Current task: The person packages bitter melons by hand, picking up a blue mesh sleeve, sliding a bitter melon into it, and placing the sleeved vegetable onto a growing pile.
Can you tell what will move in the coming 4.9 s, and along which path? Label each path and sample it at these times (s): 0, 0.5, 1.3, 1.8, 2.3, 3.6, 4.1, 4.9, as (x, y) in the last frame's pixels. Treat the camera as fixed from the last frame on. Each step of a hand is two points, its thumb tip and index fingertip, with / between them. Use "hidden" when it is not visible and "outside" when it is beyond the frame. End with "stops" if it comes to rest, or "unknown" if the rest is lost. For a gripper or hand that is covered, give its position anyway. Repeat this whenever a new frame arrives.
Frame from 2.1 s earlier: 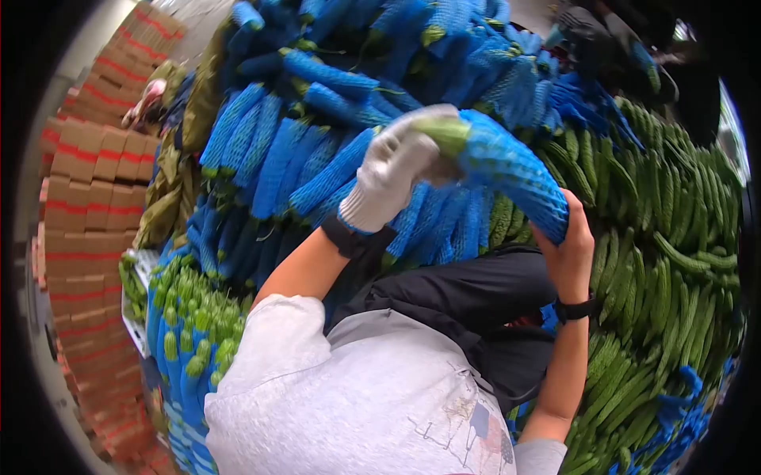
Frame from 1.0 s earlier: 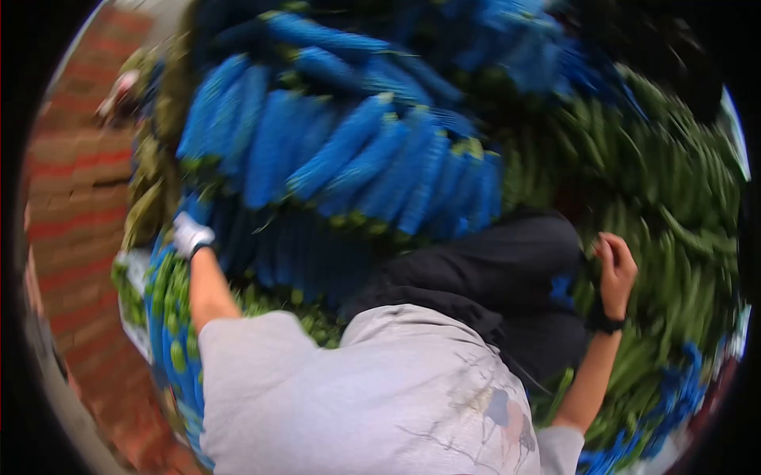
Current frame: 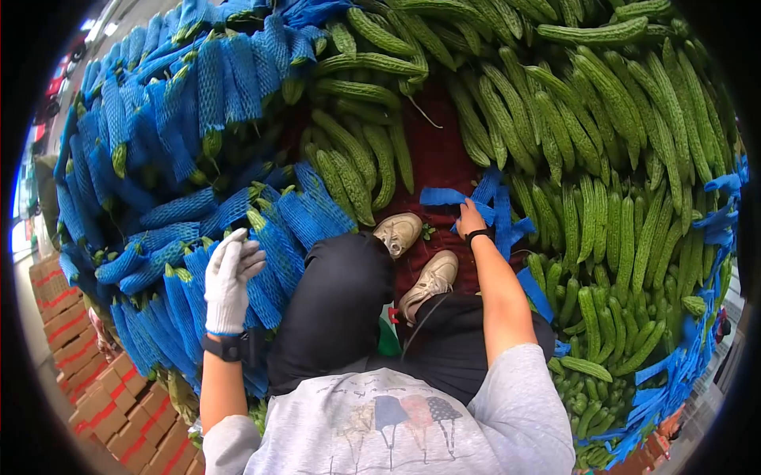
blue mesh sleeve: (445, 197) (379, 175) (310, 356) (405, 297) (380, 311) (274, 210) (270, 221) (257, 361)
green bitter melon: (402, 154) (402, 154) hidden hidden hidden (399, 146) (429, 157) (283, 204)
left hand: (231, 244)/(241, 232) (338, 242)/(330, 184) (269, 441)/(271, 303) (311, 382)/(304, 299) (392, 403)/(412, 418) (281, 167)/(282, 149) (316, 187)/(290, 143) (288, 361)/(253, 291)
right hand: (457, 216)/(460, 205) (430, 208)/(423, 190) (298, 432)/(309, 387) (483, 286)/(462, 277) (385, 378)/(412, 351) (401, 177)/(414, 163) (428, 170)/(415, 173) (265, 390)/(283, 371)

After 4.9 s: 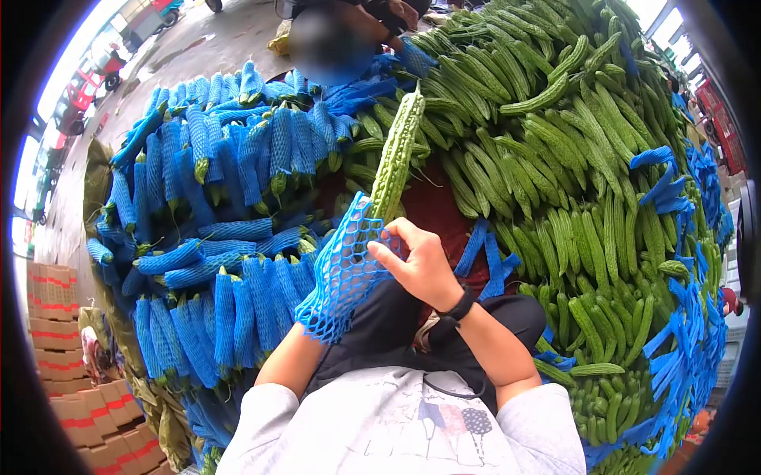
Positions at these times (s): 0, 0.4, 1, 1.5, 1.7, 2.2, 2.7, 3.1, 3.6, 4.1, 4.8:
blue mesh sleeve: (347, 271) (360, 216) (341, 231) (213, 261) (187, 336) (232, 424) hidden hidden hidden hidden hidden
green bitter melon: (396, 160) (373, 190) (345, 227) (204, 260) (179, 332) (228, 421) hidden hidden hidden hidden hidden
blue mesh sleeve: (472, 248) (472, 248) (472, 248) (472, 248) (472, 248) (472, 248) (472, 248) (470, 250) (474, 246) (415, 202) (390, 207)
left hand: (381, 248)/(367, 207) (347, 278)/(346, 242) (313, 292)/(314, 267) (199, 306)/(186, 264) (176, 335)/(175, 315) (231, 414)/(221, 420) (233, 407)/(231, 410) (280, 385)/(280, 392) (289, 288)/(287, 286) (450, 209)/(427, 158) (376, 200)/(375, 177)
right hand: (375, 245)/(386, 235) (409, 154)/(416, 156) (383, 193)/(398, 151) (268, 295)/(246, 259) (269, 333)/(248, 307) (418, 218)/(412, 214) (491, 253)/(490, 253) (462, 269)/(464, 267) (460, 263)/(465, 262) (436, 166)/(425, 168) (429, 180)/(425, 180)

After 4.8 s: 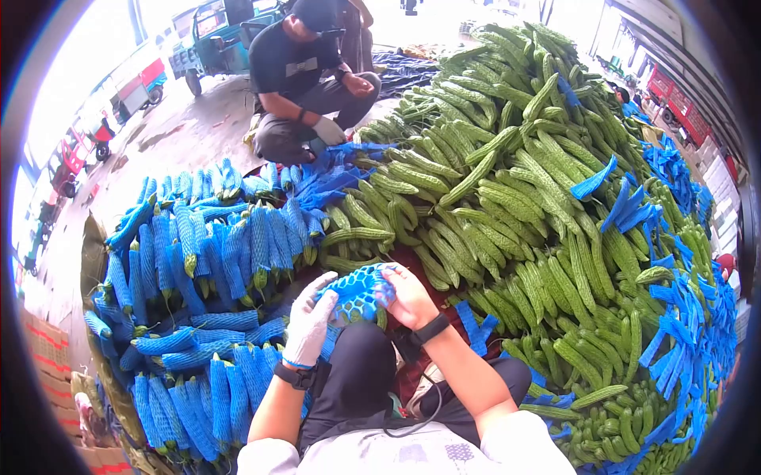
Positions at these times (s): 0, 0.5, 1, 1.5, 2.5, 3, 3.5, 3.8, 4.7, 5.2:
blue mesh sleeve: (356, 294) (383, 276) (312, 286) (281, 292) (303, 326) (341, 319) (314, 349) (340, 317) (303, 354) (174, 397)
curved green bitter melon: hidden hidden hidden hidden (391, 284) (374, 221) (328, 260) (345, 279) (292, 360) (167, 408)
left hand: (334, 293)/(333, 274) (355, 321)/(355, 314) (336, 304)/(337, 293) (258, 271)/(282, 247) (324, 297)/(305, 287) (364, 319)/(355, 277) (324, 331)/(331, 305) (336, 356)/(342, 341) (248, 376)/(267, 354) (183, 407)/(191, 396)
right hand: (379, 270)/(376, 270) (344, 291)/(347, 290) (340, 309)/(334, 297) (350, 307)/(347, 300) (390, 298)/(392, 296) (378, 260)/(374, 253) (341, 318)/(354, 309) (355, 244)/(365, 244) (341, 323)/(325, 311) (292, 370)/(268, 346)

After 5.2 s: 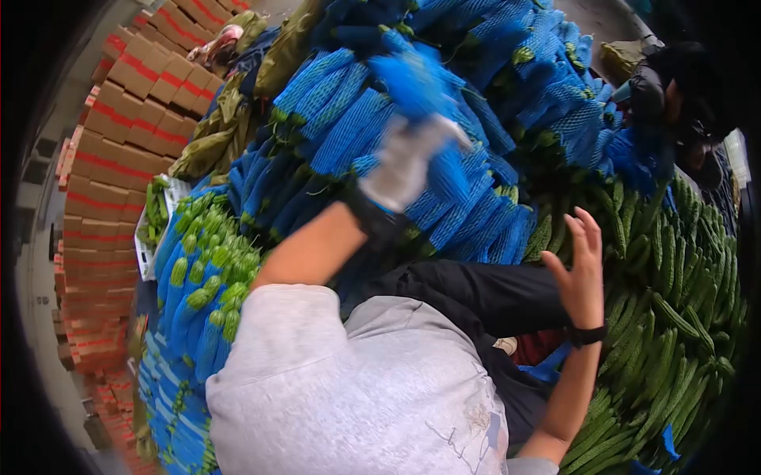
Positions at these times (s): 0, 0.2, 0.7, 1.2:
blue mesh sleeve: (426, 109) (226, 116) (279, 191) hidden
curved green bitter melon: (426, 109) (226, 116) (279, 191) hidden
left hand: (444, 135)/(457, 137) (244, 104)/(244, 107) (293, 201)/(279, 203) (349, 245)/(334, 247)
right hand: (551, 255)/(570, 219) (561, 267)/(564, 255) (567, 260)/(563, 257) (552, 332)/(554, 329)

